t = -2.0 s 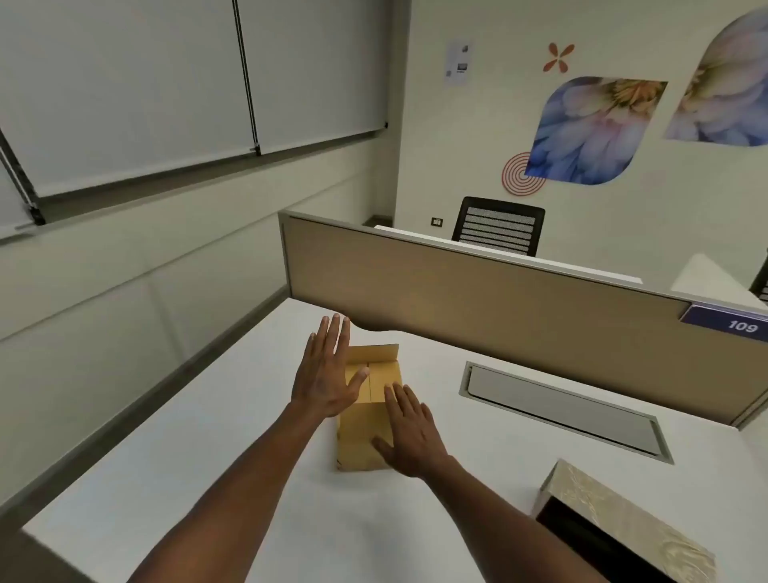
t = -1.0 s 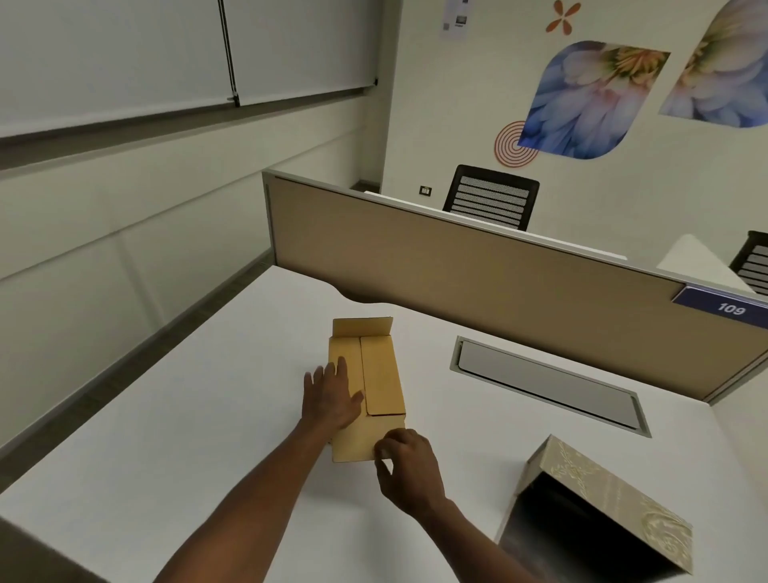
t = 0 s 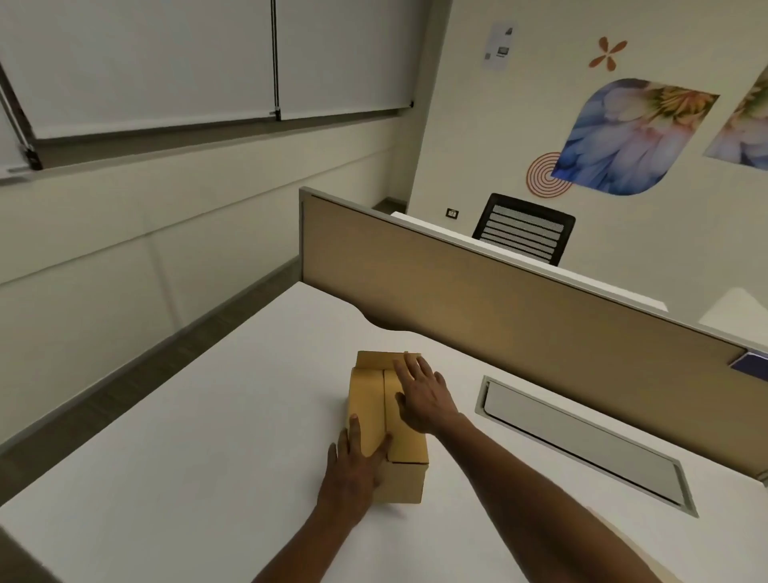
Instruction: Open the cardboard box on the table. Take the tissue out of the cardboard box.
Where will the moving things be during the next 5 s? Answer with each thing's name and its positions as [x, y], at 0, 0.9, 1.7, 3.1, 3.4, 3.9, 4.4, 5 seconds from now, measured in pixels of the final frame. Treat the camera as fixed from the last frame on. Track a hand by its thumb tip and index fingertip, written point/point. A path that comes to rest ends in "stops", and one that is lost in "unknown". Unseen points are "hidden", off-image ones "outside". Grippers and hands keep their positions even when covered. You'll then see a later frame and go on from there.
left hand: [389, 495]/[388, 430] [382, 519]/[384, 455] [370, 425]/[357, 411] [357, 434]/[345, 406] [355, 433]/[347, 407] [362, 434]/[363, 412] [361, 434]/[359, 418] [361, 441]/[358, 413]
right hand: [399, 393]/[398, 359] [370, 382]/[388, 361] [428, 367]/[433, 353] [391, 437]/[405, 416] [397, 436]/[396, 423] [382, 423]/[387, 406] [383, 407]/[394, 428] [371, 410]/[383, 427]

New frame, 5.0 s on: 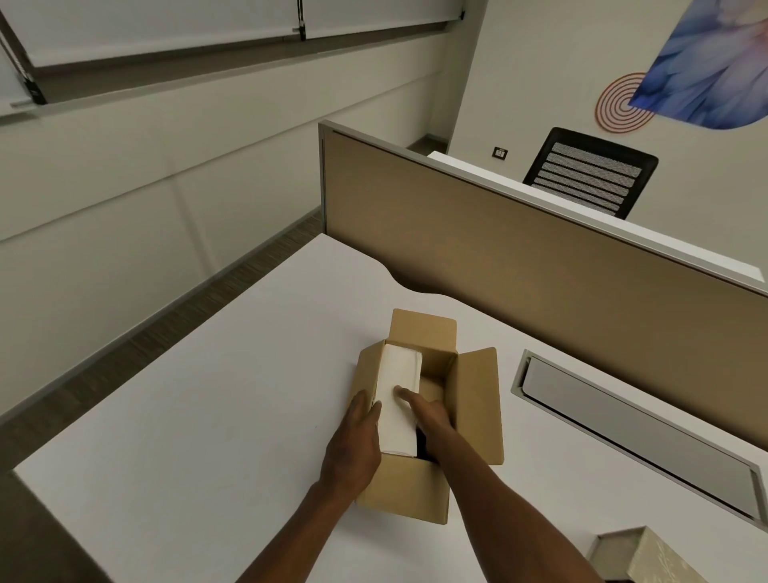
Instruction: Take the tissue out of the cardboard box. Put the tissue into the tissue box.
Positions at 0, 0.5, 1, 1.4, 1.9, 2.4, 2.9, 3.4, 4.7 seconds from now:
brown cardboard box: [425, 415] [423, 414] [430, 420] [438, 422] [432, 429] stops
stack of white tissues: [397, 400] [397, 399] [406, 402] [411, 399] [429, 405] [448, 412] [474, 447] [538, 519] outside
left hand: [378, 425]/[376, 393] [378, 426]/[374, 391] [384, 424]/[384, 396] [392, 426]/[375, 391] [419, 389]/[402, 360] [433, 373]/[438, 374] [467, 396]/[465, 401] [437, 435]/[444, 431] outside/[575, 560]
right hand: [391, 390]/[405, 405] [391, 385]/[406, 402] [391, 390]/[402, 400] [400, 391]/[406, 394] [420, 385]/[432, 385] [446, 390]/[450, 384] [470, 411]/[467, 397] [531, 465]/[522, 450] outside

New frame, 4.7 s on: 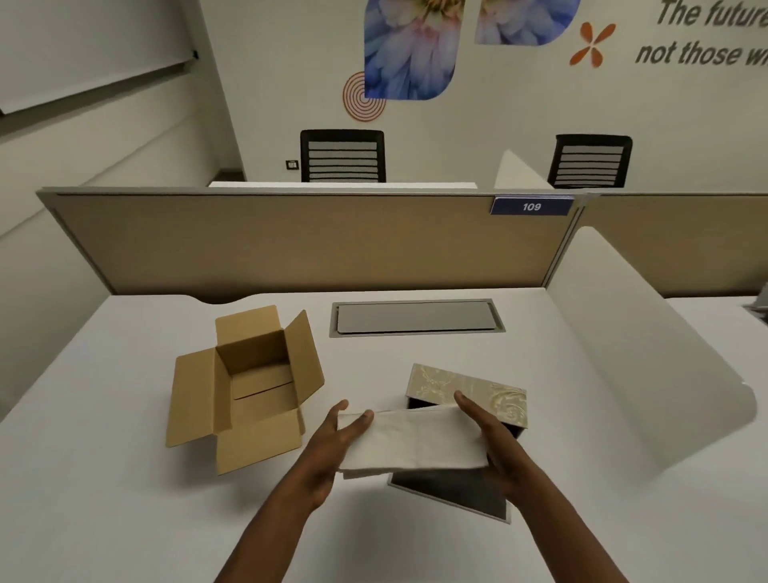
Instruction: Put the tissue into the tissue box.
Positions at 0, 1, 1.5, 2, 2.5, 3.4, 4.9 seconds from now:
stack of white tissues: [413, 440] [457, 461] [457, 451] stops
left hand: [371, 412]/[355, 402] [448, 437]/[437, 436] [435, 417]/[424, 427] [437, 414]/[410, 416] [428, 429]/[415, 430] [424, 430]/[403, 420] [408, 429]/[398, 416]
right hand: [451, 398]/[449, 408] [494, 436]/[488, 461] [502, 441]/[520, 451] [503, 442]/[521, 446] [505, 445]/[525, 455] [499, 454]/[518, 452] [518, 457]/[525, 454]

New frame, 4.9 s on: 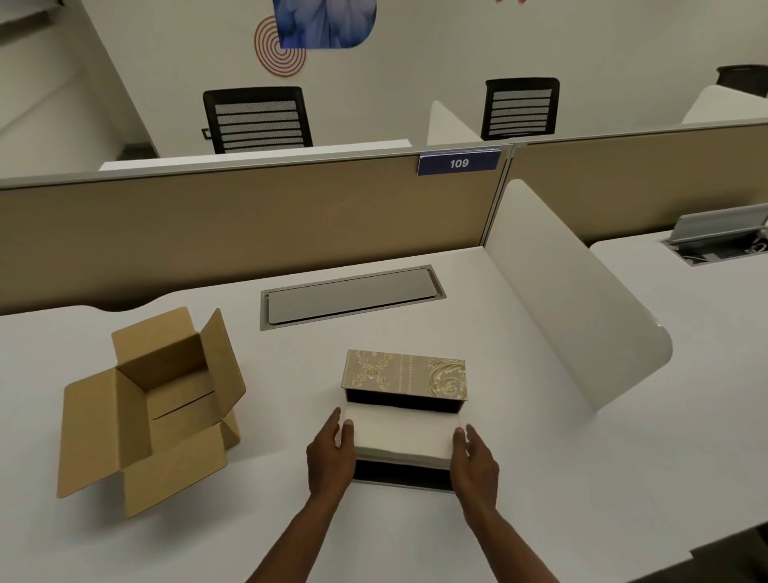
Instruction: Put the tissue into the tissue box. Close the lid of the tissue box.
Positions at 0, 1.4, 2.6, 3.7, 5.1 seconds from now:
stack of white tissues: [401, 435] [395, 459] [382, 483] [379, 490] [379, 490]
beige patterned tissue box: [404, 404] [399, 402] [399, 424] [400, 425] [402, 435]
left hand: [347, 421]/[338, 408] [412, 466]/[408, 423] [416, 482]/[408, 435] [395, 514]/[396, 450] [361, 470]/[330, 440]
right hand: [460, 431]/[468, 424] [411, 372]/[420, 343] [375, 415]/[397, 390] [371, 425]/[401, 403] [382, 482]/[396, 442]

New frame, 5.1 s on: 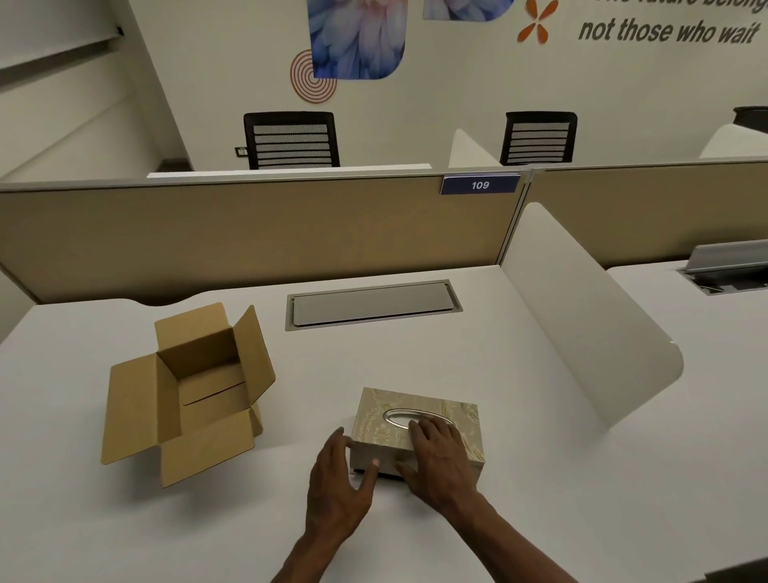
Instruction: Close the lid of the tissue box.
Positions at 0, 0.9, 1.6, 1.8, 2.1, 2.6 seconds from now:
left hand: [378, 462]/[349, 433] [404, 457]/[392, 412] [386, 469]/[391, 420] [383, 469]/[391, 421] [382, 465]/[365, 417] [377, 461]/[360, 411]
right hand: [398, 476]/[413, 440] [409, 476]/[424, 436] [431, 480]/[477, 429] [433, 480]/[476, 427] [436, 472]/[474, 419] [438, 456]/[467, 401]

